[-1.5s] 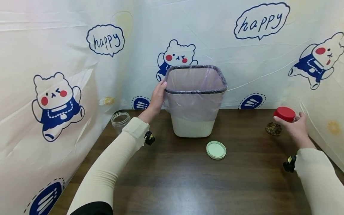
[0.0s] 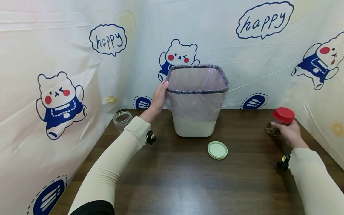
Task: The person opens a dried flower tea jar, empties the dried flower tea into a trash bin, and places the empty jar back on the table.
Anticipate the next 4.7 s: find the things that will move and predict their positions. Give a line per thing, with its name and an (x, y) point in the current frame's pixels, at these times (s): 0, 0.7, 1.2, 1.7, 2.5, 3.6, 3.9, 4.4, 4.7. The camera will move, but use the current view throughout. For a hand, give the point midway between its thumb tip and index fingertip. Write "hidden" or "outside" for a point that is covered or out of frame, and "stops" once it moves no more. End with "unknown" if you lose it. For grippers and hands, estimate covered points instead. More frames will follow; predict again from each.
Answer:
clear jar of dried flower tea: (277, 124) (266, 123) (254, 121) (240, 125) (217, 138) (197, 156) (195, 159) stops
red jar lid: (284, 115) (272, 113) (259, 112) (245, 114) (221, 126) (198, 145) (196, 147) stops
right hand: (274, 119) (262, 117) (250, 117) (236, 121) (214, 135) (192, 153) (189, 154) stops

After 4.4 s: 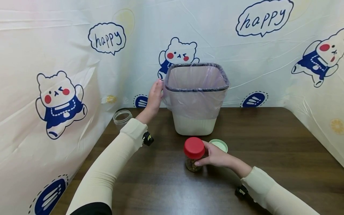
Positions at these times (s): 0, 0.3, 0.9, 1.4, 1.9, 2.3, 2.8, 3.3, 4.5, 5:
left hand: (156, 79) (151, 80) (148, 89) (154, 103) (163, 118) (175, 133) (185, 143) (189, 147) stops

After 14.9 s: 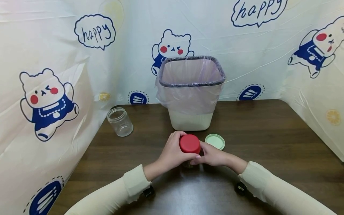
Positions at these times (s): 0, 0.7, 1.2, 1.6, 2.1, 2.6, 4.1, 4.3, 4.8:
red jar lid: (190, 144) (190, 144) (190, 144) (190, 145) (190, 145) (190, 144) (190, 144) (189, 141) (187, 137)
left hand: (188, 145) (186, 145) (186, 145) (187, 146) (187, 147) (187, 147) (189, 146) (189, 143) (185, 137)

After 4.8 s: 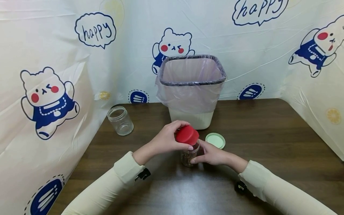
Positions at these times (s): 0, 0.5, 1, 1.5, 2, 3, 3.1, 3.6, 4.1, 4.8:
red jar lid: (187, 136) (180, 130) (175, 128) (171, 128) (171, 131) (176, 138) (176, 138) (176, 140) stops
left hand: (186, 136) (178, 130) (174, 127) (169, 128) (170, 131) (173, 139) stops

